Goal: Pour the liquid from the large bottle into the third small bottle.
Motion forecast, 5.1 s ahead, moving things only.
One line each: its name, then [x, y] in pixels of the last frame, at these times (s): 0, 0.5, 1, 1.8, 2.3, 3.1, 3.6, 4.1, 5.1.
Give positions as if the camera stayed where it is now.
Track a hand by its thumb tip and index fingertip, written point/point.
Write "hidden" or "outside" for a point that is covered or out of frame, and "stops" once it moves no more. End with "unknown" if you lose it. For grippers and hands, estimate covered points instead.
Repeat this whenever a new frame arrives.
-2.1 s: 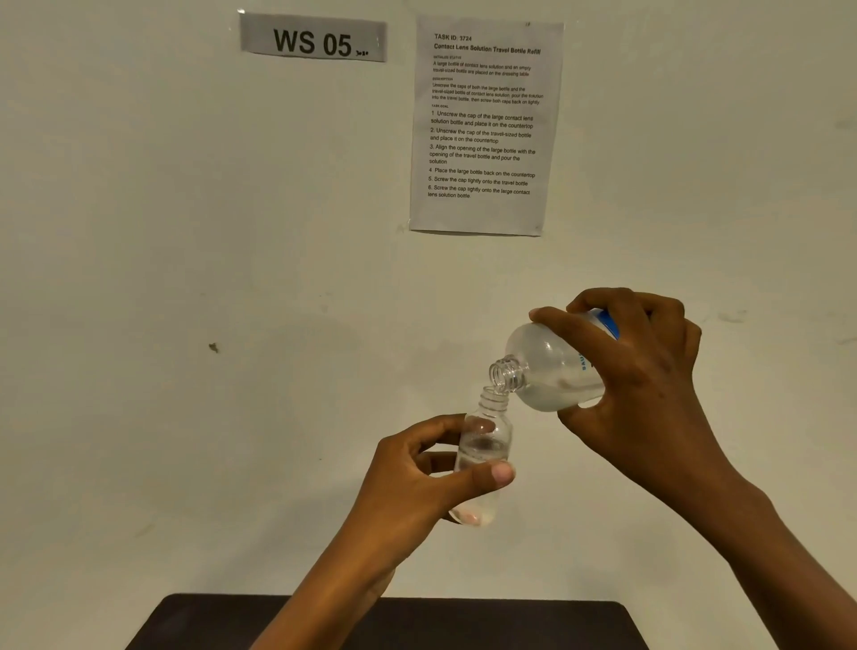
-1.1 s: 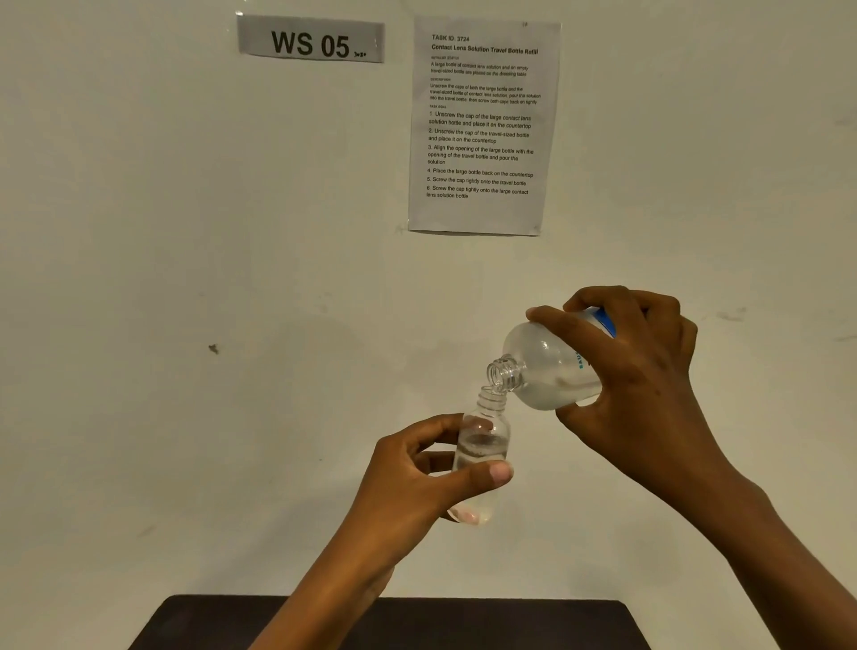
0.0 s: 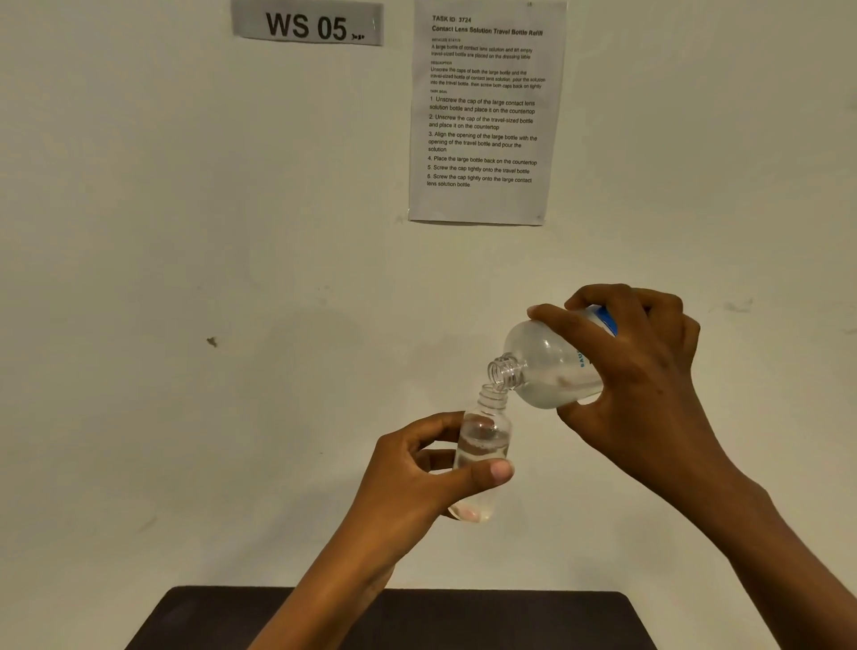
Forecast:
large clear bottle with blue label: [561, 362] [560, 364] [561, 362] [561, 362] [562, 362] [562, 361] [559, 362] [555, 368] [534, 491]
small clear bottle: [481, 454] [480, 457] [482, 455] [481, 457] [482, 459] [482, 459] [481, 460] [479, 458] [461, 527]
left hand: [513, 461]/[494, 413] [513, 461]/[491, 414] [510, 467]/[496, 414] [507, 465]/[495, 415] [516, 465]/[496, 419] [509, 469]/[494, 416] [511, 471]/[494, 421] [509, 468]/[493, 416] [491, 533]/[467, 484]
right hand: [556, 399]/[536, 313] [559, 401]/[534, 315] [558, 398]/[534, 312] [558, 398]/[536, 312] [561, 397]/[536, 313] [562, 397]/[535, 311] [561, 400]/[533, 312] [550, 405]/[533, 316] [497, 531]/[518, 443]

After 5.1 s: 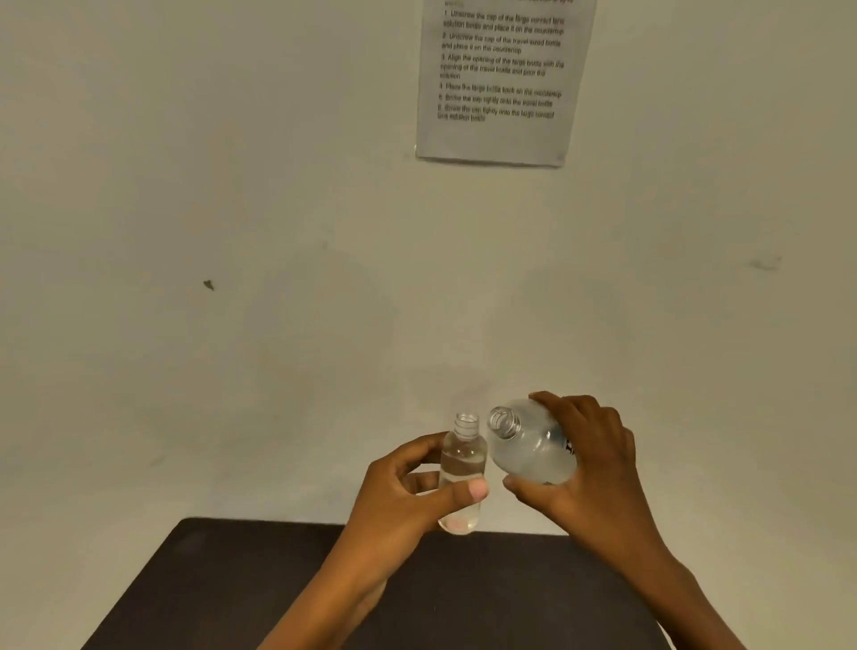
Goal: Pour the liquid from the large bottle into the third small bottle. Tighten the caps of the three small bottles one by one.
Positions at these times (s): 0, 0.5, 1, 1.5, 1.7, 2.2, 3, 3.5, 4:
large clear bottle with blue label: [538, 444] outside outside outside outside outside stops
small clear bottle: [462, 476] [384, 649] outside outside stops
left hand: [493, 483]/[470, 434] outside/[386, 607] outside outside outside outside outside outside outside
right hand: [498, 480]/[525, 395] outside/[545, 601] outside outside outside outside outside outside outside

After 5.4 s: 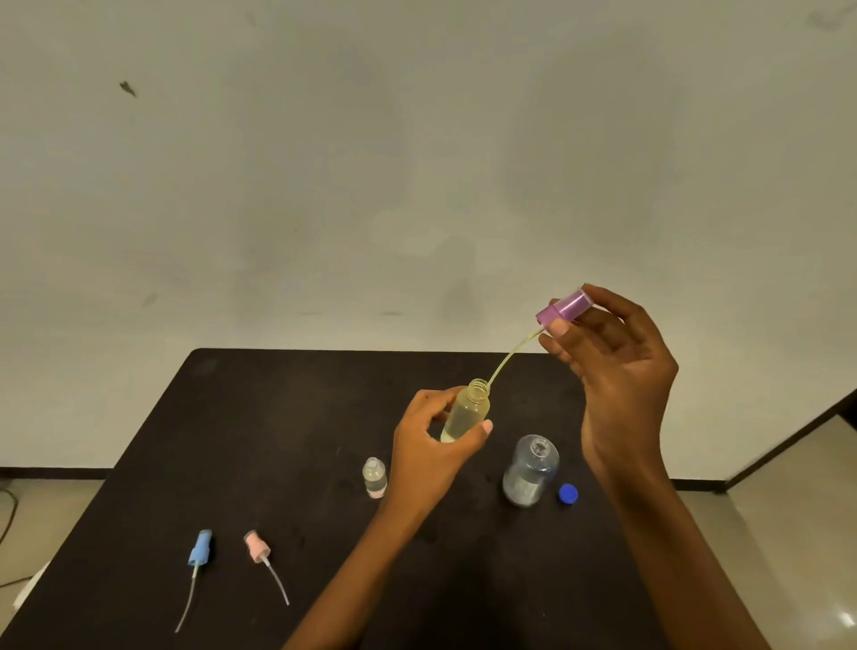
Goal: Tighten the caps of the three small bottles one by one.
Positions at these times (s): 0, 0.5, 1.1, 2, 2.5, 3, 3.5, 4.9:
small pale green bottle: [466, 413] [432, 400] [427, 385] [438, 388] stops
purple spray cap with tube: [562, 310] [432, 343] [425, 325] [440, 331] [439, 335] [437, 337] [440, 338] [442, 343]
left hand: [488, 420]/[477, 388] [459, 402]/[442, 367] [455, 377]/[435, 343] [464, 384]/[448, 350] [465, 385]/[448, 350] [463, 386]/[449, 353] [464, 386]/[446, 353] [463, 392]/[454, 358]
right hand: [556, 323]/[586, 286] [447, 363]/[458, 308] [450, 346]/[474, 272] [456, 345]/[473, 276] [456, 345]/[466, 275] [447, 344]/[449, 293] [456, 339]/[453, 290] [439, 366]/[458, 315]

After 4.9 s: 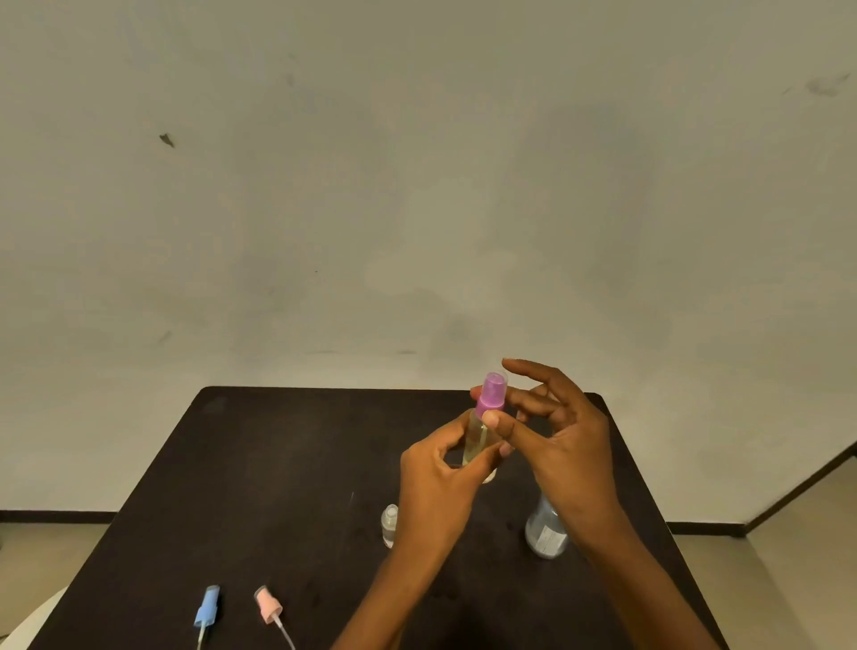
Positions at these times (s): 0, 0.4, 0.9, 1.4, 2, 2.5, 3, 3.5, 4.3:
small pale green bottle: [482, 444] [478, 456] [486, 520] [489, 527] stops
small yellow bottle: [437, 532] [437, 532] [437, 532] [437, 532] [437, 532] [437, 532] [437, 532] [437, 523] [490, 420]
purple spray cap with tube: [491, 394] [489, 411] [492, 495] [497, 506] stops
pink spray cap with tube: [268, 604] [268, 604] [268, 604] [268, 604] [275, 594] [442, 514] [489, 484] [506, 470] [584, 308]
left hand: [504, 442]/[495, 407] [500, 462]/[473, 408] [398, 545]/[400, 521] [373, 552]/[381, 534] [286, 603]/[273, 584] [461, 527]/[452, 491] [472, 553]/[432, 477] [450, 534]/[441, 513] [511, 417]/[497, 380]
right hand: [484, 417]/[503, 365] [475, 426]/[499, 374] [486, 497]/[494, 469] [487, 515]/[491, 470] [481, 474]/[476, 451] [452, 513]/[444, 494] [491, 496]/[492, 466] [507, 481]/[510, 456] [583, 313]/[611, 277]

